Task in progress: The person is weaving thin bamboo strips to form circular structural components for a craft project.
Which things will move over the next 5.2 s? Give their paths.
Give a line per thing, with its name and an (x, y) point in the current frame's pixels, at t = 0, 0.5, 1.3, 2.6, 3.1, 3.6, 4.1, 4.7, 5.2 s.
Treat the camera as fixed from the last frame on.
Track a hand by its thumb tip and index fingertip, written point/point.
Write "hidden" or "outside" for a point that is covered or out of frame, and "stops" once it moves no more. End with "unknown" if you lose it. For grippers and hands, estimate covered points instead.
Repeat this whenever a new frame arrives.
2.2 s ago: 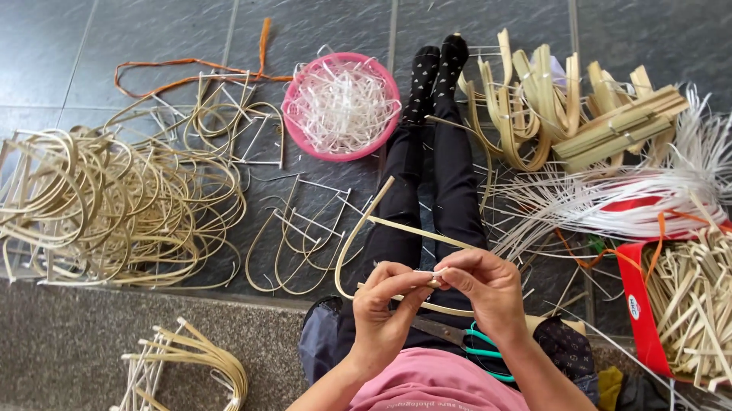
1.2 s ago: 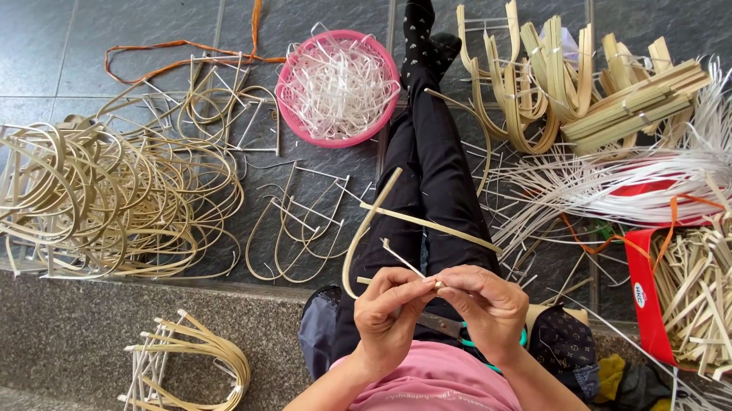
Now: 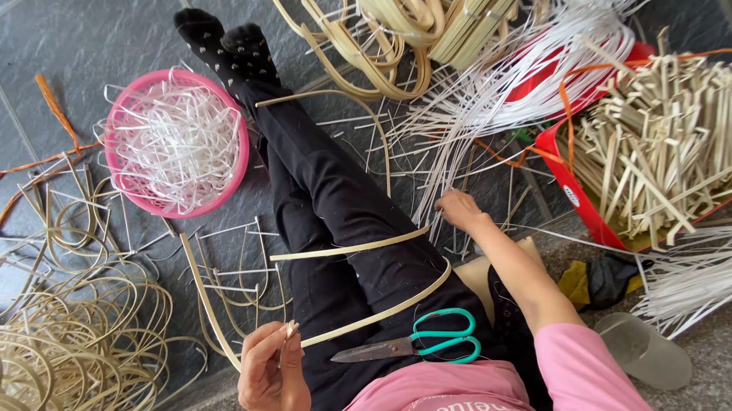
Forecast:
U-shaped bamboo frame with crossbar: (215, 325) (217, 322) (213, 315) hidden hidden hidden outside outside outside
long white plastic binding strip: hidden (431, 217) (425, 228) (405, 215) (429, 165) (370, 250) (307, 390) outside outside
right hand: (446, 211)/(439, 208) (449, 207)/(445, 203) (435, 211)/(428, 207) (422, 222)/(420, 218) (437, 186)/(439, 181) (411, 277)/(390, 266) (352, 390)/(334, 379) outside outside

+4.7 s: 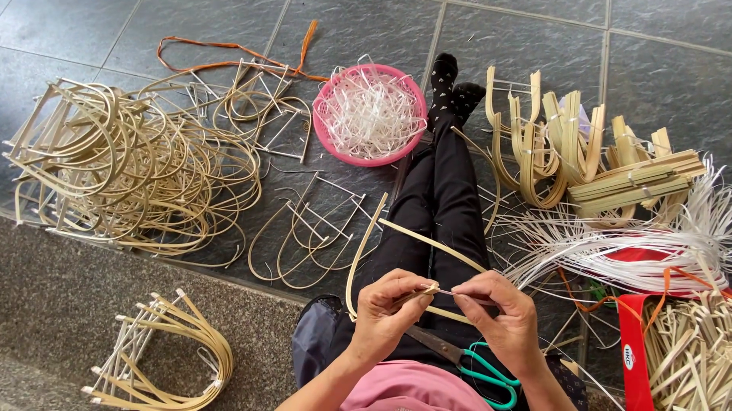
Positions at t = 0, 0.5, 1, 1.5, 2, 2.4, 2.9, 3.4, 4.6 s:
U-shaped bamboo frame with crossbar: (351, 276) (346, 276) (347, 272) (351, 272) (356, 262) (356, 257) (344, 243) (352, 239) (374, 300)
long white plastic binding strip: (444, 292) (446, 294) (462, 308) (467, 309) (479, 327) (486, 322) (488, 333) (492, 326) (488, 348)
left hand: (429, 297)/(433, 284) (433, 297)/(439, 285) (451, 320)/(460, 310) (455, 323)/(448, 320) (466, 318)/(475, 312) (471, 338)/(483, 331) (477, 320)/(487, 310) (478, 329)/(484, 315) (477, 366)/(475, 344)
right hand: (459, 299)/(456, 291) (457, 301)/(455, 293) (461, 297)/(465, 292) (471, 303)/(479, 297) (471, 338)/(483, 353) (491, 327)/(487, 341) (492, 351)/(480, 352) (486, 343)/(477, 362) (442, 331)/(439, 306)

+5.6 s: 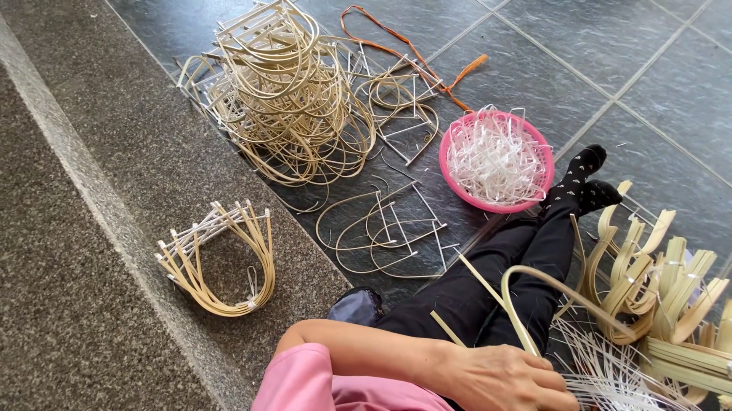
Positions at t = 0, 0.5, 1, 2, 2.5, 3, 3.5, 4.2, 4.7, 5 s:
U-shaped bamboo frame with crossbar: (510, 274) (561, 246) (541, 292) (564, 316) (551, 314) (560, 318) (548, 311) (562, 317) (549, 306) (554, 321)
long white plastic binding strip: (568, 332) (567, 293) (531, 329) (541, 343) (526, 358) (531, 345) (583, 357) (540, 343) (560, 343) (570, 354)
left hand: outside/(564, 406) (518, 260)/(527, 257) (510, 326)/(517, 322) (517, 357)/(530, 344) (507, 348)/(518, 339) (513, 360)/(524, 350) (511, 340)/(517, 332) (524, 360)/(533, 345) (507, 323)/(512, 315) (521, 345)/(526, 338)

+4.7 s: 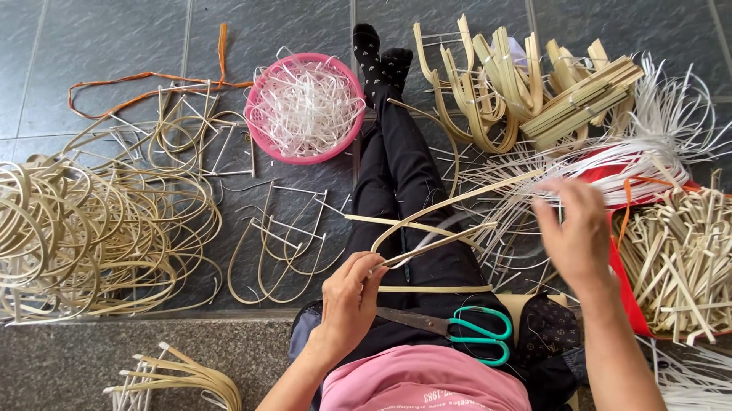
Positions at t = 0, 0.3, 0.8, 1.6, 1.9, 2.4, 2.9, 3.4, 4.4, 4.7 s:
U-shaped bamboo frame with crossbar: (398, 225) (416, 225) (434, 213) (402, 179) (421, 194) (419, 214) (407, 209) (402, 204) (408, 197) (388, 173)
long white plastic binding strip: (435, 236) (445, 238) (454, 234) (502, 251) (550, 275) (473, 234) (481, 241) (496, 235) (502, 251) (449, 292)
left hand: (385, 269)/(381, 260) (409, 271)/(405, 264) (433, 263)/(426, 256) (446, 291)/(451, 279) (436, 285)/(441, 271) (436, 311)/(441, 296) (433, 303)/(442, 284) (428, 296)/(442, 276) (432, 290)/(444, 271) (422, 259)/(426, 242)
right hand: (524, 205)/(523, 196) (467, 255)/(452, 246) (474, 244)/(464, 219) (540, 251)/(542, 235) (483, 256)/(475, 268) (509, 181)/(498, 194) (549, 187)/(532, 201) (558, 217)/(555, 244) (561, 241)/(539, 259) (470, 339)/(469, 351)

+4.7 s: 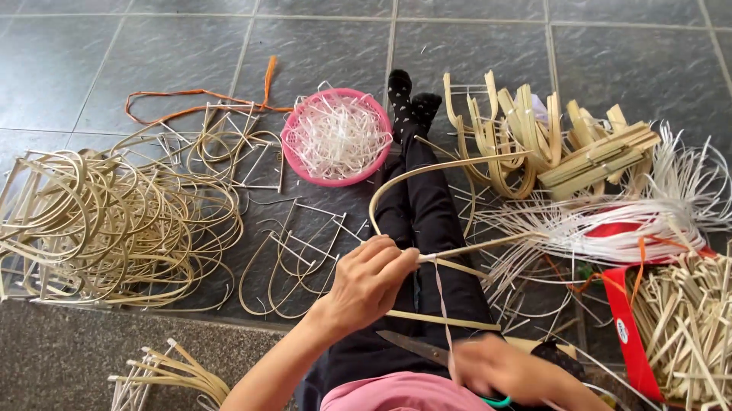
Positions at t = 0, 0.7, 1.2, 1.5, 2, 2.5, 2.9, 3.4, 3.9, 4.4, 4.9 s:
U-shaped bamboo frame with crossbar: (381, 191) (387, 202) (374, 209) (387, 221) (352, 181) (368, 189) (379, 195) (371, 201) (376, 201) (379, 212) (381, 225)
long white plastic binding strip: (443, 308) (486, 281) (434, 306) (431, 306) (469, 243) (441, 257) (454, 261) (465, 264) (466, 262) (468, 254) (469, 255)
left hand: (413, 272)/(416, 255) (415, 297)/(422, 279) (394, 276)/(404, 257) (406, 273)/(408, 266) (343, 221)/(343, 215) (403, 249)/(405, 238) (423, 290)/(432, 273) (419, 295)/(433, 275) (426, 295)/(436, 276) (431, 294)/(434, 278) (437, 296)/(432, 287)
right hand: (464, 355)/(463, 368) (529, 294)/(523, 308) (453, 348)/(457, 372) (450, 344)/(456, 364) (607, 277)/(595, 280) (465, 268)/(457, 241) (474, 262)/(469, 252) (493, 261)/(484, 255) (504, 252)/(489, 255) (501, 233)/(492, 239) (506, 225)/(495, 233)

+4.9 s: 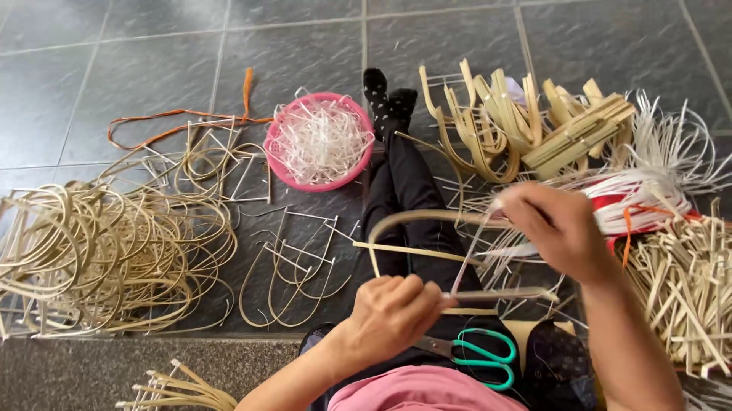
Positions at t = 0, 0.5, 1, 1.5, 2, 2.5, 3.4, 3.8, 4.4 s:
U-shaped bamboo frame with crossbar: (381, 225) (379, 232) (377, 226) (376, 218) (369, 204) (353, 199) (362, 205) (441, 215) (369, 246)
long white plastic binding strip: (469, 253) (467, 252) (466, 254) (460, 264) (446, 275) (448, 288) (454, 270) (426, 274) (442, 255)
left hand: (437, 293)/(432, 285) (442, 296)/(426, 291) (442, 296)/(425, 289) (440, 295)/(424, 286) (432, 287)/(419, 278) (428, 277)/(417, 266) (419, 276)/(407, 270) (384, 252)/(400, 216) (419, 282)/(419, 269)
right hand: (504, 223)/(494, 231) (494, 218)/(485, 228) (484, 220)/(476, 228) (473, 246)/(469, 256) (461, 276)/(463, 289) (463, 314)/(463, 323) (467, 281)/(465, 293) (441, 318)/(443, 331) (457, 230)/(457, 246)

